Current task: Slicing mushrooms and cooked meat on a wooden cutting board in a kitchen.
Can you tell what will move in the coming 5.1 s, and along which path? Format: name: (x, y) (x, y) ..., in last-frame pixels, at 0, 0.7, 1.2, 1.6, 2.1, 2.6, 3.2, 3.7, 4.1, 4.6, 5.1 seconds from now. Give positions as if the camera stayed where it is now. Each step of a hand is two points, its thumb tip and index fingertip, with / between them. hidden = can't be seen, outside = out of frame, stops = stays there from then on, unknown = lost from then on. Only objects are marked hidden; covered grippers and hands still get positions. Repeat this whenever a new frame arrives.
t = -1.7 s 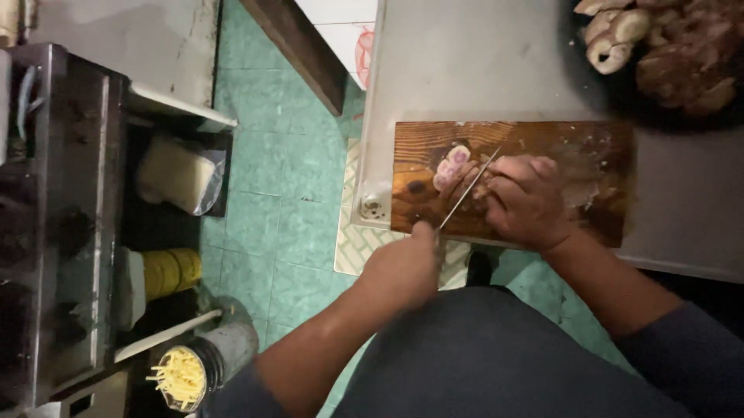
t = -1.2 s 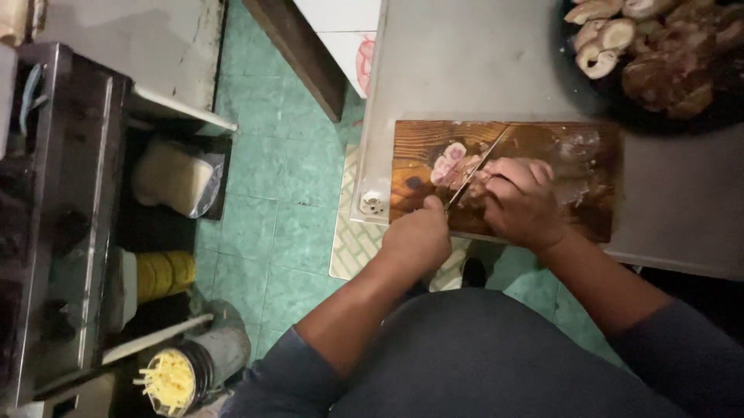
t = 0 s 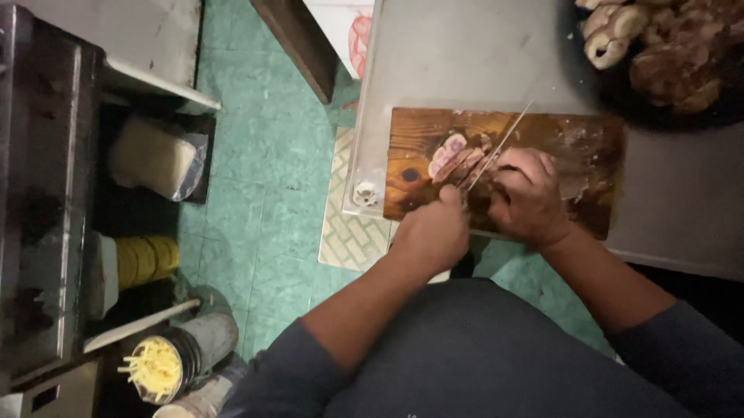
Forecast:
long kitchen knife: (484, 168) (471, 184) (472, 181) (472, 166) (474, 192) (486, 180) (478, 177) (480, 181) (456, 182) (482, 184) (492, 188)
chunk of cooked meat: (488, 173) (488, 181) (496, 179) (490, 172) (497, 183) (497, 183) (503, 190) (499, 187) (504, 180) (498, 182) (495, 184)
left hand: (454, 222)/(441, 216) (440, 233)/(433, 218) (439, 232)/(430, 216) (450, 221)/(431, 210) (436, 237)/(429, 227) (438, 236)/(434, 221) (443, 226)/(431, 212) (437, 227)/(433, 217) (434, 235)/(421, 226) (454, 232)/(436, 224) (450, 241)/(441, 233)
right hand: (493, 193)/(494, 178) (494, 193)/(498, 178) (501, 207)/(505, 186) (497, 197)/(494, 179) (500, 200)/(499, 184) (501, 200)/(501, 183) (508, 213)/(513, 201) (505, 203)/(493, 182) (505, 203)/(515, 182) (502, 198)/(503, 195) (493, 201)/(505, 191)

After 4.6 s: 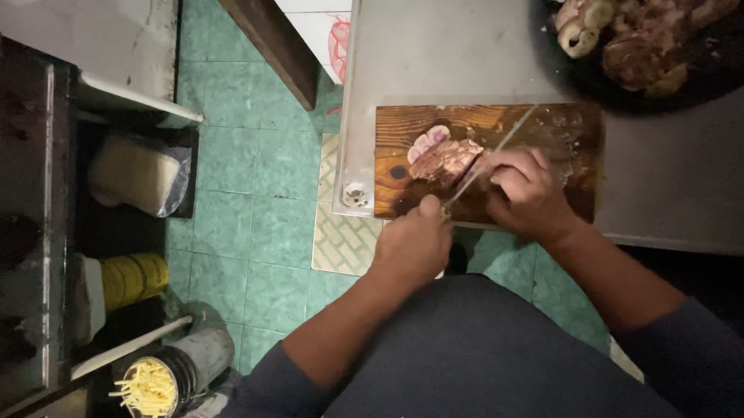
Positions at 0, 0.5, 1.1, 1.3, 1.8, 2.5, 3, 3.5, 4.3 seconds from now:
long kitchen knife: (474, 174) (484, 177) (464, 191) (468, 188) (475, 179) (470, 172) (471, 183) (484, 184) (480, 187)
left hand: (449, 223)/(431, 217) (446, 233)/(437, 225) (437, 240)/(427, 230) (438, 237)/(427, 226) (441, 231)/(433, 222) (444, 224)/(428, 213) (441, 233)/(432, 219) (452, 233)/(435, 224) (449, 234)/(435, 226)

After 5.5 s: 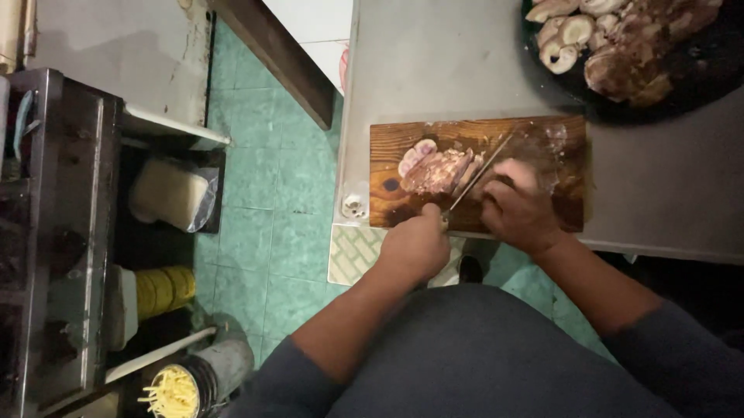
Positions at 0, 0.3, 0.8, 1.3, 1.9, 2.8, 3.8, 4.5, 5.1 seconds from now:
long kitchen knife: (470, 187) (451, 183) (476, 195) (477, 188) (470, 186) (468, 185) (469, 178) (474, 176) (474, 186)
left hand: (436, 231)/(428, 223) (434, 235)/(418, 227) (445, 248)/(434, 236) (446, 240)/(435, 234) (450, 231)/(436, 227) (448, 231)/(433, 219) (454, 229)/(435, 224) (457, 230)/(438, 226) (453, 241)/(439, 232)

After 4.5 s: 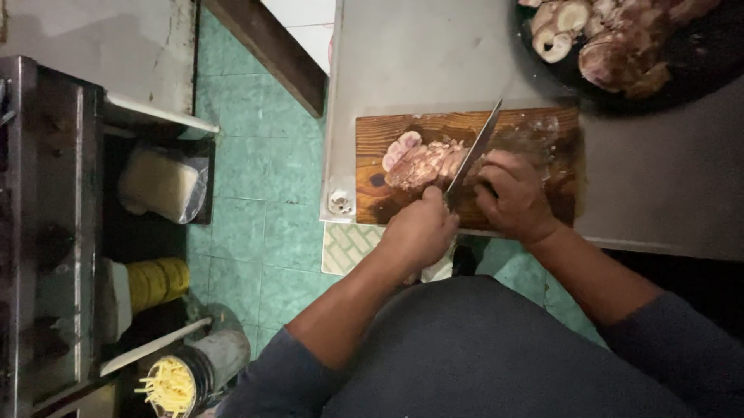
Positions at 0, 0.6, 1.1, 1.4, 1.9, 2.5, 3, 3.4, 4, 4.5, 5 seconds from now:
long kitchen knife: (467, 164) (467, 175) (474, 172) (460, 168) (464, 160) (466, 167) (468, 173) (462, 181) (472, 176) (435, 177) (379, 192)
left hand: (448, 221)/(430, 216) (445, 232)/(431, 222) (446, 226)/(438, 213) (443, 223)/(427, 213) (454, 214)/(434, 206) (452, 221)/(433, 215) (451, 225)/(432, 218) (450, 228)/(433, 219) (451, 227)/(437, 216) (421, 236)/(405, 228) (370, 248)/(359, 237)
right hand: (479, 187)/(483, 171) (480, 187)/(483, 172) (485, 180)/(493, 165) (484, 172)/(494, 159) (483, 173)/(490, 161) (481, 179)/(485, 167) (486, 178)/(490, 166) (487, 175)/(491, 166) (487, 177)/(492, 168) (495, 171)/(497, 160) (490, 166)/(494, 158)

